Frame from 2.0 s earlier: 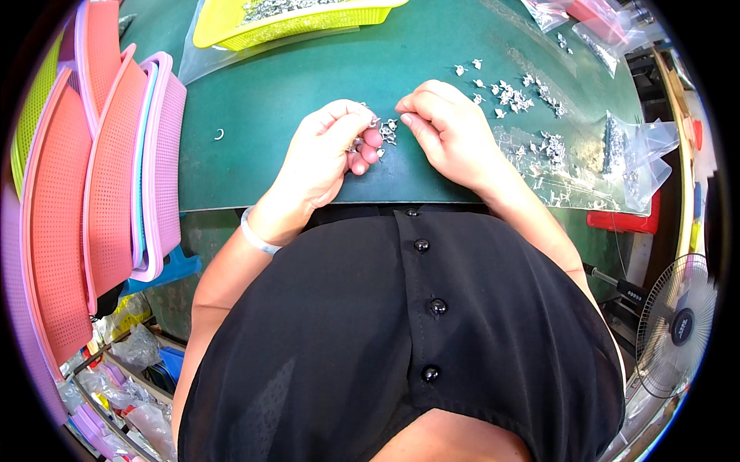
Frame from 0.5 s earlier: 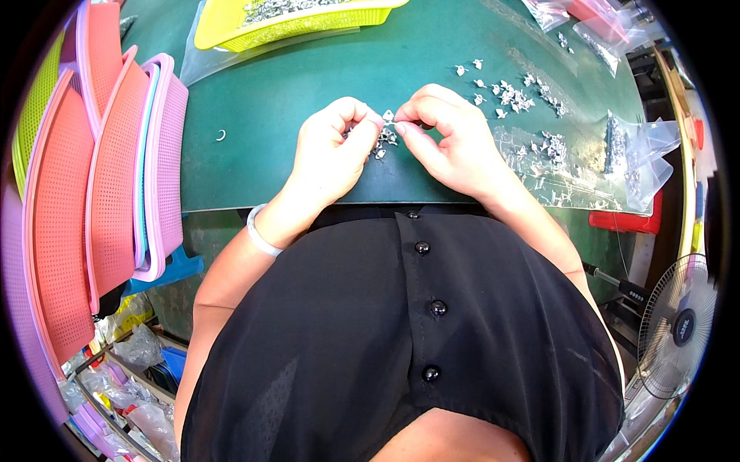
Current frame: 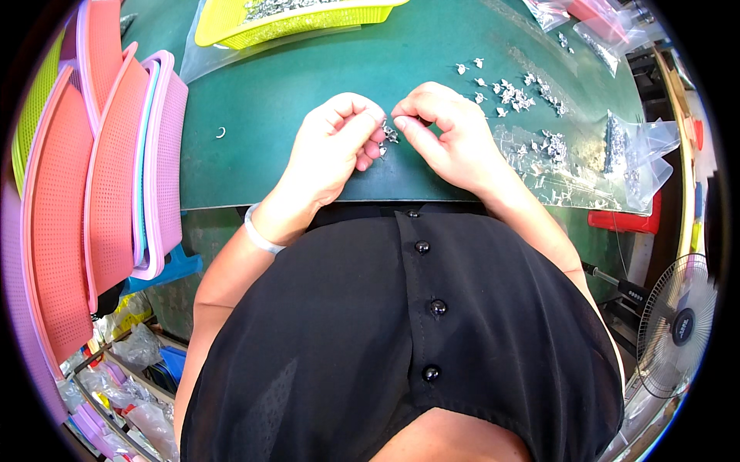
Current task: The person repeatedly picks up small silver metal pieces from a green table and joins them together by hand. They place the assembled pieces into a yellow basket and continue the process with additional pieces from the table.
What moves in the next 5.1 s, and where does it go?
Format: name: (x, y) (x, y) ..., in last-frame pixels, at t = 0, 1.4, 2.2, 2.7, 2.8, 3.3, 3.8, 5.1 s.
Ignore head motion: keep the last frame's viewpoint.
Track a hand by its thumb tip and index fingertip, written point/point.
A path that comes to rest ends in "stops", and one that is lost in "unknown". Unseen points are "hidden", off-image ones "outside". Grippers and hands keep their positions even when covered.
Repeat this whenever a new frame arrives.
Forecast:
left hand: (375, 111)/(380, 118) (372, 130)/(379, 129) (382, 125)/(386, 136) (382, 122)/(390, 125) (382, 122)/(391, 123) (371, 121)/(382, 125) (340, 115)/(355, 114) (371, 118)/(375, 127)
right hand: (404, 124)/(405, 119) (395, 144)/(397, 137) (401, 129)/(405, 133) (403, 126)/(403, 127) (405, 125)/(406, 125) (402, 128)/(405, 122) (394, 131)/(395, 123) (396, 129)/(399, 124)

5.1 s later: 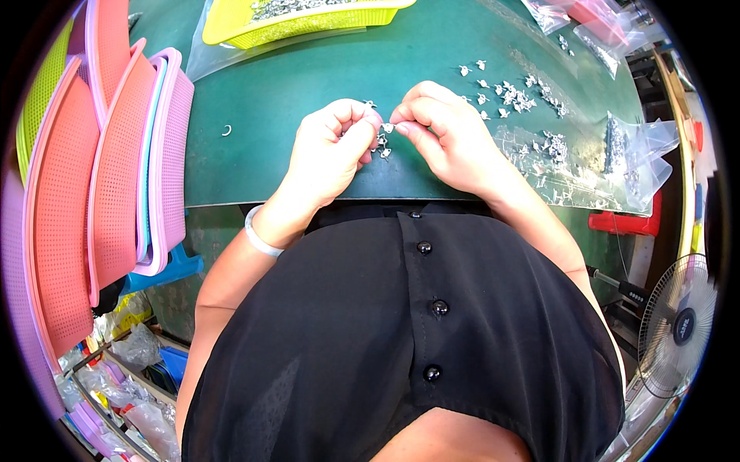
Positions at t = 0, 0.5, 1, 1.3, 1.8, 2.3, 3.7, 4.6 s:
bunch of small silver metal pieces: hidden hidden (336, 134) (337, 146) (350, 161) (358, 161) (340, 145) (342, 144)
small silver metal piece: (370, 104) (370, 104) (370, 104) (370, 104) (370, 104) (370, 104) (370, 104) (361, 119)
left hand: (376, 117)/(381, 126) (374, 116)/(381, 127) (332, 111)/(343, 109) (347, 119)/(353, 121) (368, 124)/(372, 136) (373, 132)/(377, 132) (340, 126)/(349, 123) (348, 114)/(355, 120)
right hand: (402, 127)/(404, 123) (401, 118)/(402, 121) (391, 132)/(392, 126) (390, 134)/(391, 129) (395, 133)/(397, 125) (398, 132)/(402, 124) (386, 106)/(387, 101) (379, 121)/(376, 112)

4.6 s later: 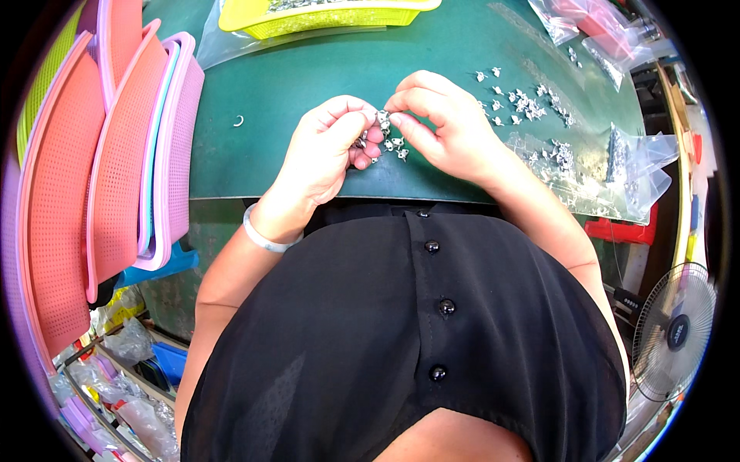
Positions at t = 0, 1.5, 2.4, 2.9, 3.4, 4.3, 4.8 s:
bunch of small silver metal pieces: (361, 141) (338, 138) (370, 150) (365, 146) (340, 134) (365, 146) (366, 144)
small silver metal piece: hidden hidden hidden hidden (382, 129) (386, 114) (391, 116)
left hand: (368, 111)/(375, 119) (339, 112)/(344, 114) (383, 116)/(389, 129) (376, 113)/(385, 125) (337, 111)/(338, 118) (376, 112)/(383, 123) (372, 104)/(384, 118)

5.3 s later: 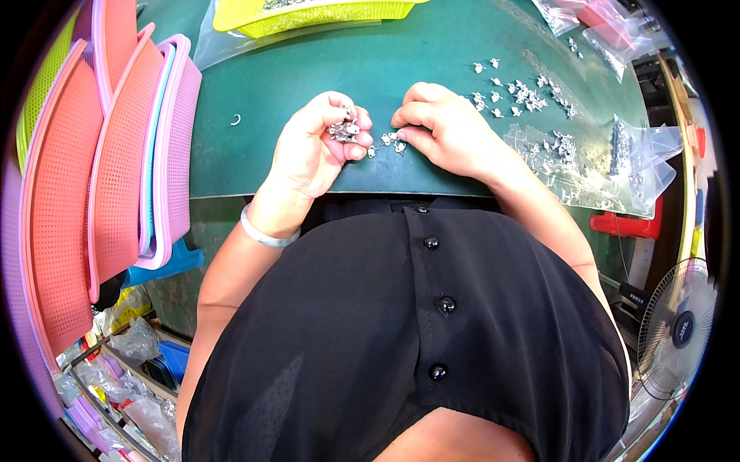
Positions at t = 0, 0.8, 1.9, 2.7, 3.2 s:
bunch of small silver metal pieces: (345, 131) (366, 148) (368, 142) (360, 152) (374, 154)
small silver metal piece: (394, 136) (390, 115) (388, 117) hidden hidden
small silver metal piece: (400, 148) (400, 148) (400, 148) (404, 140) (402, 124)
left hand: (341, 105)/(351, 110) (382, 115)/(384, 122) (376, 107)/(382, 118) (378, 121)/(382, 131) (392, 123)/(396, 131)
right hand: (404, 129)/(403, 124) (408, 116)/(408, 108) (406, 121)/(409, 117) (412, 144)/(414, 136) (416, 131)/(418, 120)

